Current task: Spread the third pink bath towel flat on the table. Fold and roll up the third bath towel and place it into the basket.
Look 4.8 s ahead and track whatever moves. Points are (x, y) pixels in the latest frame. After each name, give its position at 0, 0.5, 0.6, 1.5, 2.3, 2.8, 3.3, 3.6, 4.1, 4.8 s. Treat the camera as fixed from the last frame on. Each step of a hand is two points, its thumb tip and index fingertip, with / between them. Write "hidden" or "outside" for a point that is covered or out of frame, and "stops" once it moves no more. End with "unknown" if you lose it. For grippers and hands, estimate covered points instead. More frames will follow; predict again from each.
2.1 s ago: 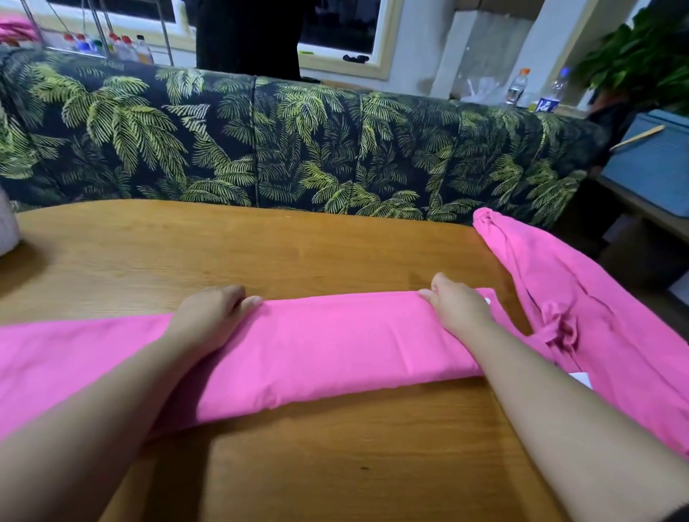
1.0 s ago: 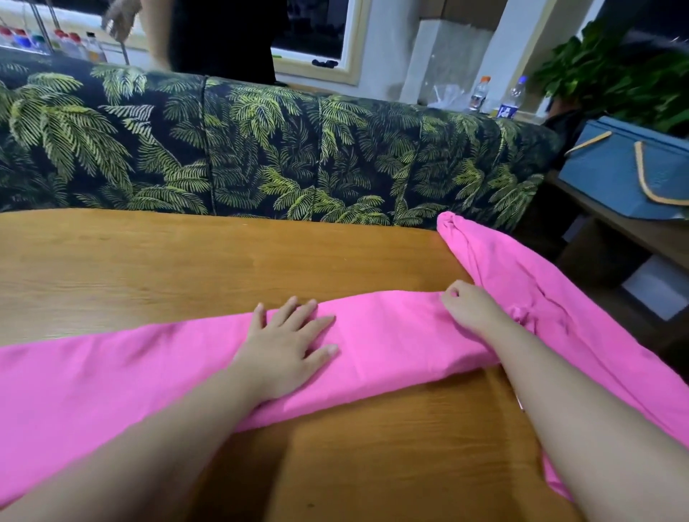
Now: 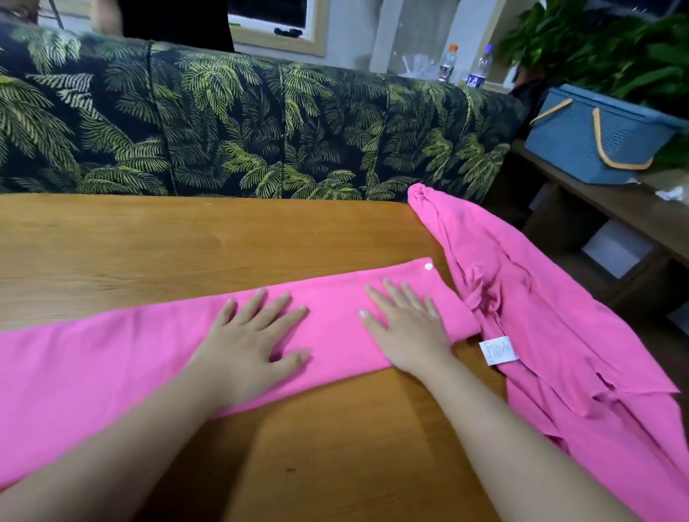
pink bath towel: (188, 355) (101, 380) (96, 384) (170, 292) (118, 357) (182, 466) (159, 494) (205, 395) (158, 492) (167, 509)
left hand: (304, 360)/(306, 294) (36, 411)/(80, 336) (53, 413)/(74, 329) (139, 297)/(146, 259) (101, 382)/(114, 319) (206, 463)/(212, 390) outside/(191, 507) (200, 507)/(236, 396) outside outside
right hand: (361, 311)/(366, 281) (398, 299)/(394, 275) (390, 304)/(382, 274) (252, 237)/(255, 222) (116, 377)/(134, 333) (201, 496)/(206, 418) outside/(220, 455) (234, 436)/(257, 370) outside outside

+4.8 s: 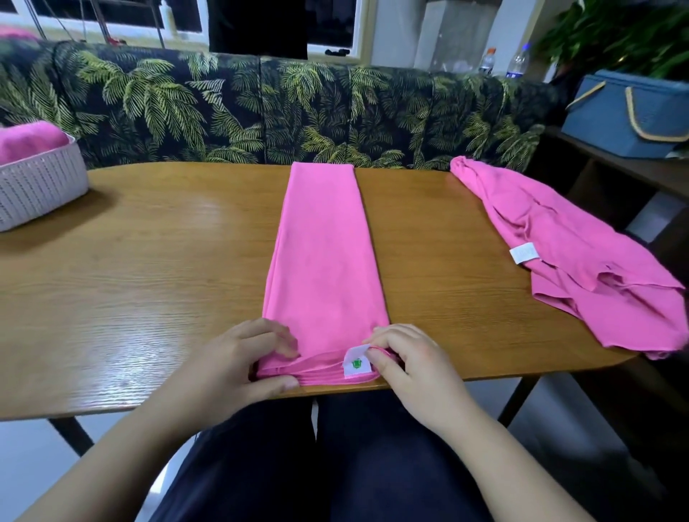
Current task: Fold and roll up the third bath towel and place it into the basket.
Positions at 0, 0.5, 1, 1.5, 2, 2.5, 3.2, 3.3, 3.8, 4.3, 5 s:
left hand: (300, 382)/(299, 357) (302, 378)/(300, 370) (306, 355)/(299, 350) (289, 348)/(290, 349) (291, 343)/(299, 348) (280, 346)/(301, 348) (276, 362)/(275, 345) (279, 350)/(268, 338) (266, 344)/(256, 369) (285, 368)/(293, 358) (283, 321)/(278, 319)
right hand: (364, 349)/(362, 355) (372, 374)/(352, 373) (366, 357)/(361, 355) (366, 352)/(359, 357) (361, 352)/(360, 356) (351, 337)/(358, 337) (363, 364)/(364, 347) (363, 362)/(365, 347) (366, 330)/(368, 348) (362, 358)/(357, 341) (349, 316)/(370, 334)

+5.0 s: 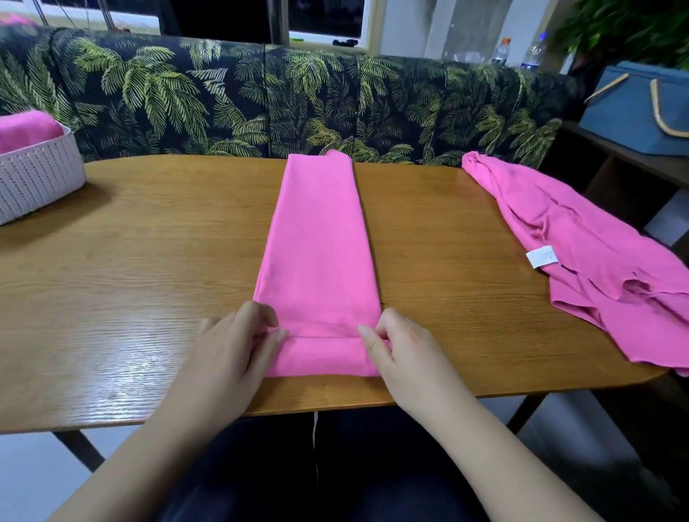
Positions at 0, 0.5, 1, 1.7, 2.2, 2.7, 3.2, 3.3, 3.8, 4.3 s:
pink bath towel: (319, 267) (317, 266) (319, 253) (319, 242) (318, 236) (313, 299) (312, 291) (310, 290) (313, 274) (310, 260)
left hand: (284, 331)/(279, 329) (306, 381)/(293, 347) (299, 330)/(296, 314) (302, 322)/(299, 291) (305, 276)/(301, 278) (277, 349)/(288, 352) (299, 398)/(292, 357) (297, 384)/(291, 348) (294, 352)/(302, 323) (288, 314)/(300, 292)
right hand: (355, 325)/(378, 346) (357, 363)/(347, 352) (346, 335)/(345, 321) (351, 316)/(349, 297) (341, 296)/(348, 261) (345, 385)/(351, 365) (339, 343)/(343, 336) (344, 366)/(355, 333) (350, 354)/(352, 304) (343, 321)/(349, 289)

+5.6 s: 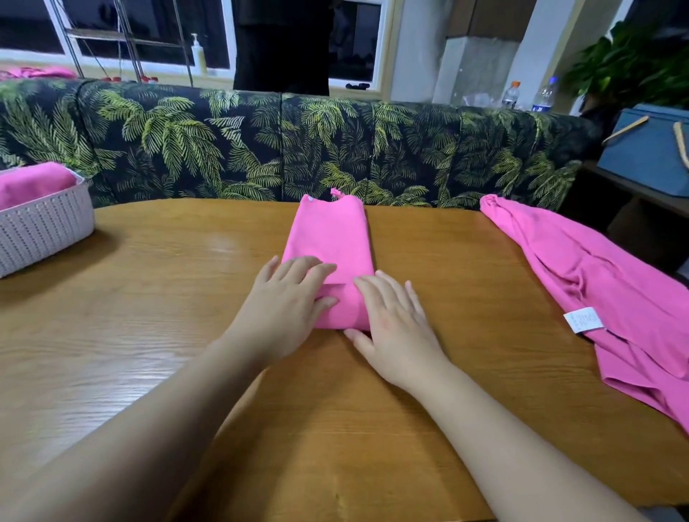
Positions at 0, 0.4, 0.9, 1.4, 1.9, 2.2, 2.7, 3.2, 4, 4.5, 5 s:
pink bath towel: (332, 271) (330, 264) (328, 320) (329, 420) (322, 385) (319, 363) (319, 323) (322, 308) (334, 355) (354, 402) (359, 354)
left hand: (336, 298)/(330, 272) (325, 314)/(315, 264) (334, 368)/(311, 338) (333, 478)/(319, 436) (319, 423)/(326, 388) (316, 363)/(330, 353) (306, 347)/(315, 325) (319, 288)/(321, 274) (319, 418)/(307, 329) (332, 440)/(298, 343) (368, 349)/(351, 303)
right hand: (343, 323)/(353, 269) (339, 314)/(361, 253) (348, 382)/(367, 323) (371, 518)/(393, 420) (362, 406)/(377, 355) (336, 436)/(354, 363) (325, 316)/(347, 297) (327, 365)/(354, 299) (354, 409)/(367, 322) (367, 449)/(386, 340) (392, 354)/(398, 327)

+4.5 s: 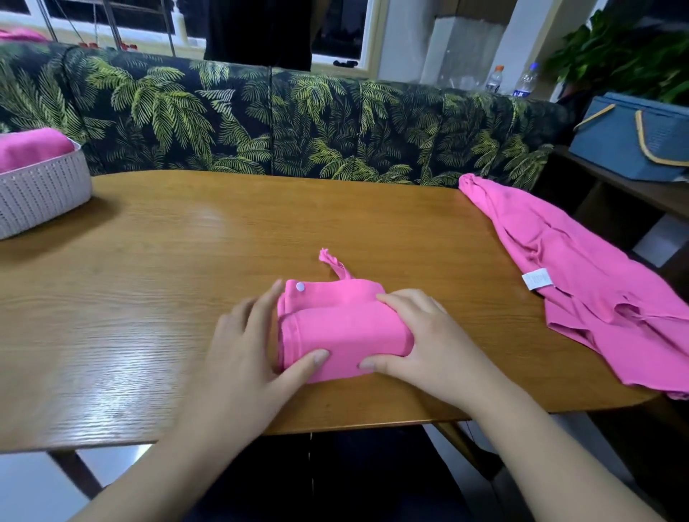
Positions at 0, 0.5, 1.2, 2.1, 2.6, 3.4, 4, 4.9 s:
pink bath towel: (342, 332) (347, 288) (370, 288) (356, 293) (377, 306) (346, 321) (342, 333) (34, 265)
left hand: (325, 353)/(295, 284) (354, 287)/(339, 260) (382, 322)/(363, 288) (322, 301)/(315, 308) (314, 300)/(304, 313) (340, 324)/(340, 310) (355, 327)/(353, 319) (141, 280)/(152, 236)
right hand: (352, 367)/(369, 288) (373, 296)/(379, 277) (360, 268)/(386, 246) (329, 304)/(364, 270) (349, 332)/(366, 274) (325, 373)/(329, 293) (305, 370)/(348, 315) (136, 324)/(176, 274)

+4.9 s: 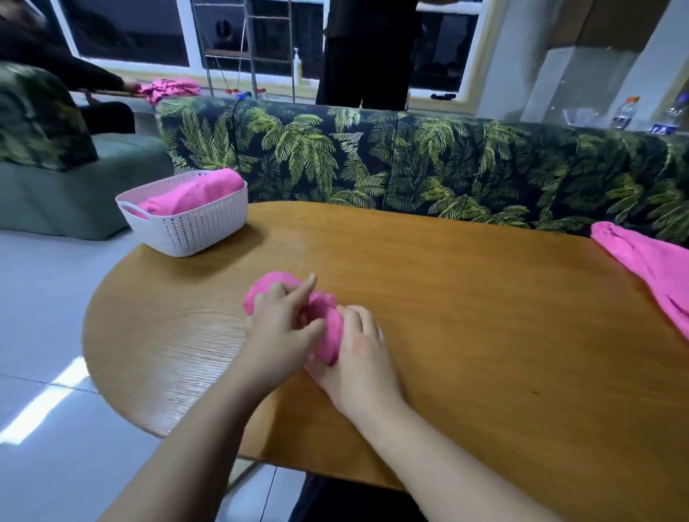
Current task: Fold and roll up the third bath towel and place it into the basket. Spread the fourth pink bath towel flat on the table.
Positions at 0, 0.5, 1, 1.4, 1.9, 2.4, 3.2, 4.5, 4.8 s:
pink bath towel: (301, 317) (222, 270) (177, 138) (177, 164) (165, 158) (188, 170) hidden hidden hidden
pink bath towel: (657, 267) (657, 267) (657, 267) (657, 267) (657, 267) (657, 267) outside outside (605, 368)
left hand: (325, 320)/(319, 274) (277, 290)/(222, 255) (192, 188)/(178, 133) (177, 172)/(174, 153) (191, 189)/(188, 169) (418, 303)/(413, 275) (584, 394)/(576, 356) (487, 350)/(486, 358) (405, 316)/(398, 313)
right hand: (302, 353)/(331, 309) (270, 329)/(264, 296) (286, 291)/(291, 273) (280, 287)/(286, 274) (295, 283)/(293, 275) (423, 326)/(424, 308) outside outside (667, 375)/(671, 403)

